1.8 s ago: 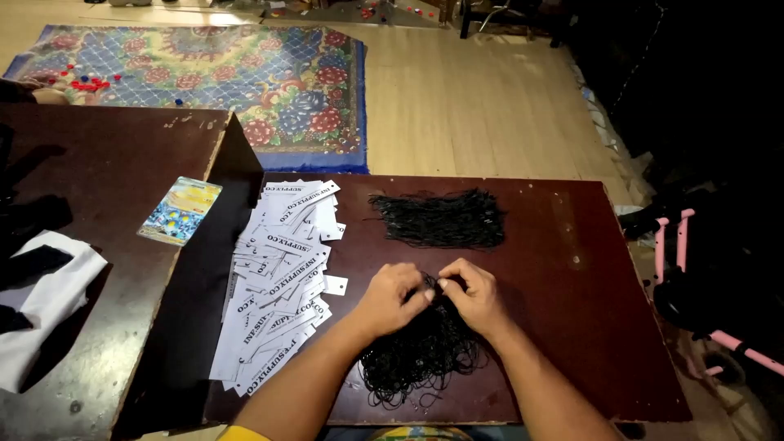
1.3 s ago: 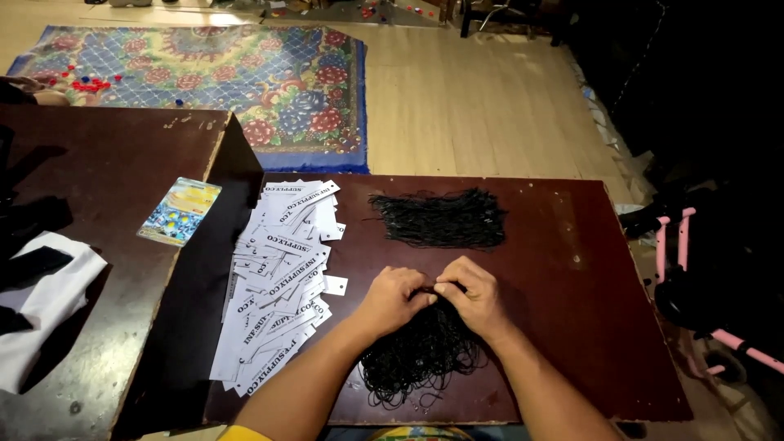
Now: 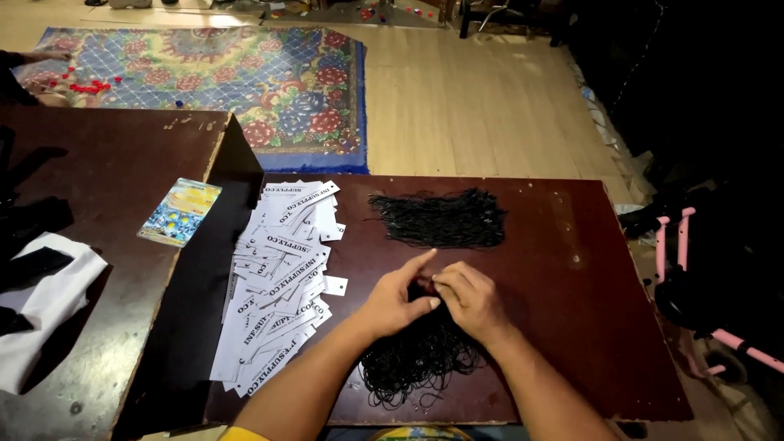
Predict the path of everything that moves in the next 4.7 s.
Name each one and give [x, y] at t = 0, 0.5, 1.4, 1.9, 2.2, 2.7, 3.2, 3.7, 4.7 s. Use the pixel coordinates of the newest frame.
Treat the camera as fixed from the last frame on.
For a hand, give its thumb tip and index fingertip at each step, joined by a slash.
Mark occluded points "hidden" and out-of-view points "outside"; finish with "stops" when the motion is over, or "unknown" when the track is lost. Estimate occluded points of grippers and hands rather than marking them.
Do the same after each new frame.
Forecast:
thin black string: [429, 281] [451, 263] [441, 260] [440, 254] [441, 253] [440, 254] [441, 249] [444, 250] hidden
left hand: [437, 305]/[436, 253] [417, 276]/[420, 276] [395, 259]/[384, 261] [387, 256]/[383, 256] [374, 255]/[380, 247] [387, 266]/[391, 256] [388, 261]/[390, 245] [411, 269]/[416, 251] [406, 262]/[413, 253]
right hand: [437, 282]/[433, 281] [487, 253]/[488, 249] [492, 261]/[491, 257] [497, 265]/[490, 257] [510, 259]/[504, 254] [490, 268]/[486, 264] [493, 264]/[489, 254] [471, 270]/[469, 256] [451, 279]/[443, 272]

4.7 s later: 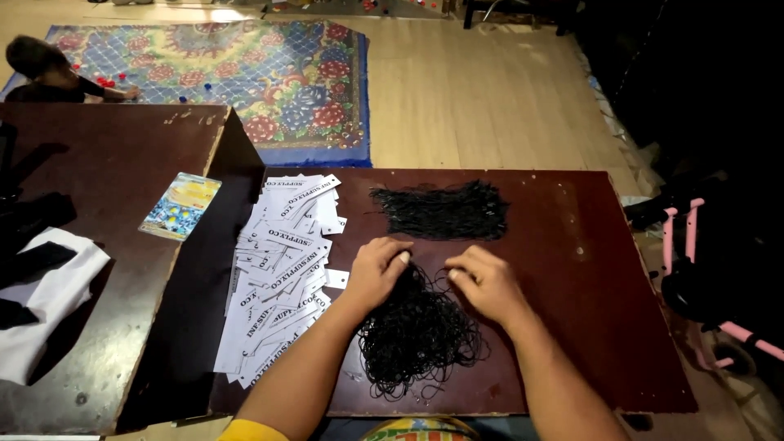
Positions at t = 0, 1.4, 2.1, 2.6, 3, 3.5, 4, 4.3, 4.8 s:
left hand: [407, 255]/[414, 246] [421, 280]/[407, 274] [415, 282]/[405, 275] stops
right hand: [452, 272]/[444, 265] [433, 288]/[440, 287] [442, 280]/[438, 279] [451, 273]/[445, 264] [454, 266]/[449, 264] [455, 272]/[445, 265] [453, 272]/[445, 269] [450, 278]/[447, 275] [455, 278]/[449, 265]

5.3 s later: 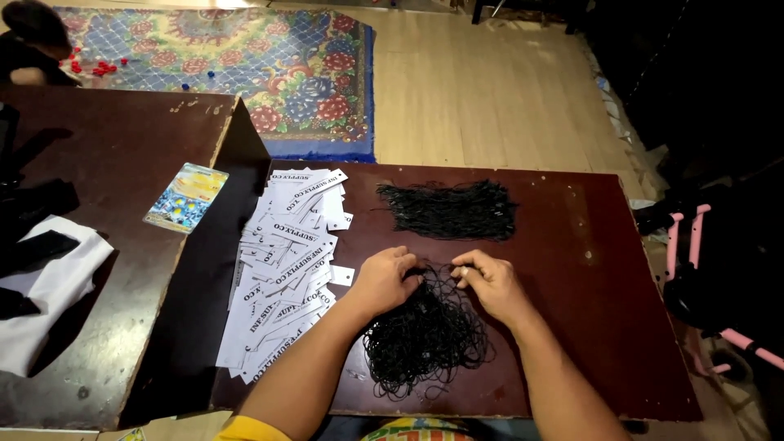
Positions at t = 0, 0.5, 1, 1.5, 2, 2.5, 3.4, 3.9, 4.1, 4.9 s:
right hand: [466, 271]/[454, 265] [464, 271]/[456, 265] [461, 273]/[458, 271] [455, 272]/[451, 273] [454, 277]/[453, 276] [457, 283]/[456, 274] [458, 282]/[455, 273] [454, 278]/[452, 272] [457, 274]/[451, 271] [452, 281]/[450, 275]

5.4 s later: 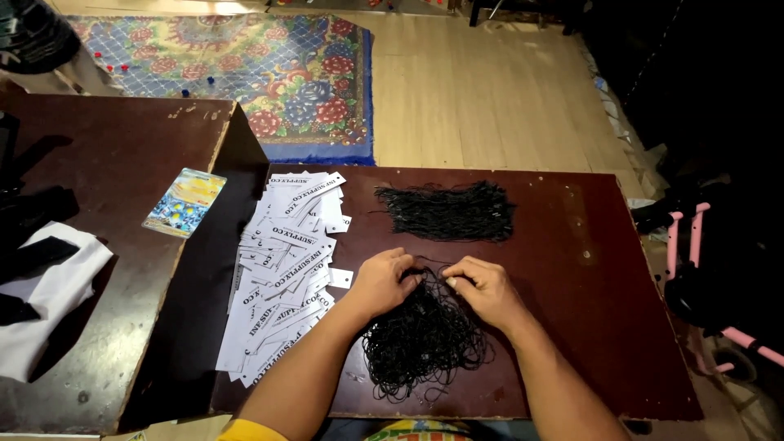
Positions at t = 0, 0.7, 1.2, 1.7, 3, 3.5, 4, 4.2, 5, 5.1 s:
thin black string: [435, 261] [435, 261] [444, 271] [439, 286] [454, 267] [445, 272] [441, 281] [455, 275] [450, 253] [451, 251]
left hand: [419, 280]/[410, 274] [417, 279]/[415, 270] [450, 292]/[445, 252] [456, 310]/[454, 257] [428, 277]/[426, 271] [439, 286]/[435, 281] [451, 307]/[446, 243] [444, 289]/[449, 277] [401, 249]/[389, 250] [400, 249]/[388, 251]
right hand: [451, 277]/[443, 276] [453, 276]/[449, 269] [443, 288]/[450, 286] [443, 289]/[444, 283] [489, 250]/[491, 254] [454, 276]/[451, 275] [445, 279]/[442, 275] [465, 266]/[465, 264] [507, 256]/[505, 251] [503, 256]/[502, 251]

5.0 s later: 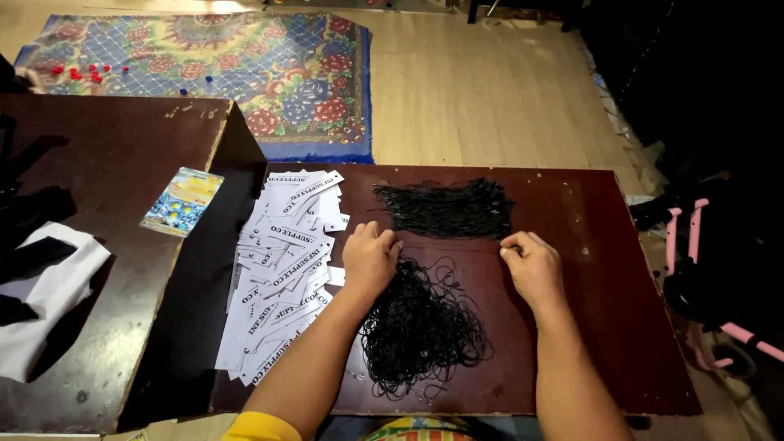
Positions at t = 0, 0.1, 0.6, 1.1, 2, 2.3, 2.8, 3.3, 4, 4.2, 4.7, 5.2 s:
thin black string: hidden hidden hidden hidden hidden hidden [445, 265] [444, 260] [461, 263] [463, 259] [446, 249] [445, 250]
left hand: [400, 246]/[387, 247] [399, 246]/[386, 247] [386, 242]/[385, 238] [386, 256]/[384, 254] [394, 253]/[396, 233] [395, 253]/[395, 230] [397, 246]/[403, 239] [424, 268]/[422, 260] [437, 278]/[441, 279] [429, 273]/[432, 273] [394, 248]/[388, 248] [392, 248]/[383, 247]
right hand: [505, 252]/[503, 246] [502, 252]/[500, 246] [508, 250]/[499, 243] [504, 254]/[489, 245] [501, 255]/[500, 246] [499, 254]/[502, 238] [461, 283]/[455, 275] [462, 276]/[465, 277] [488, 251]/[484, 245] [499, 242]/[494, 239] [504, 253]/[498, 246] [499, 259]/[497, 252]

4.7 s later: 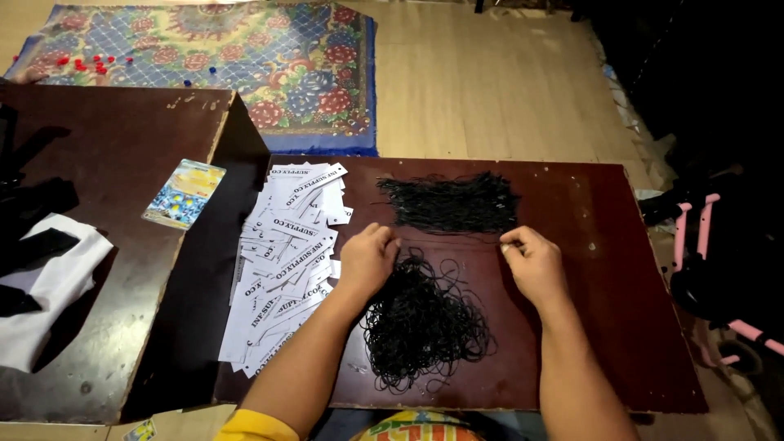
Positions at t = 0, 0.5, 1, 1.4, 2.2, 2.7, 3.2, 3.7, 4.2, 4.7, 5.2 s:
thin black string: hidden hidden hidden hidden hidden hidden [443, 264] [448, 267] [450, 274] [467, 272] [461, 276]
left hand: [398, 243]/[391, 243] [396, 243]/[387, 241] [395, 242]/[386, 243] [395, 242]/[388, 241] [396, 249]/[398, 237] [399, 246]/[398, 226] [402, 247]/[396, 239] [413, 248]/[414, 238] [446, 287]/[433, 286] [435, 286]/[442, 283] [446, 281]/[450, 280]
right hand: [508, 249]/[502, 242] [504, 254]/[502, 247] [504, 251]/[497, 242] [504, 249]/[502, 241] [512, 252]/[496, 245] [508, 251]/[501, 240] [451, 277]/[445, 276] [460, 274]/[461, 275] [461, 266]/[448, 263] [489, 258]/[491, 247] [473, 265]/[473, 259]

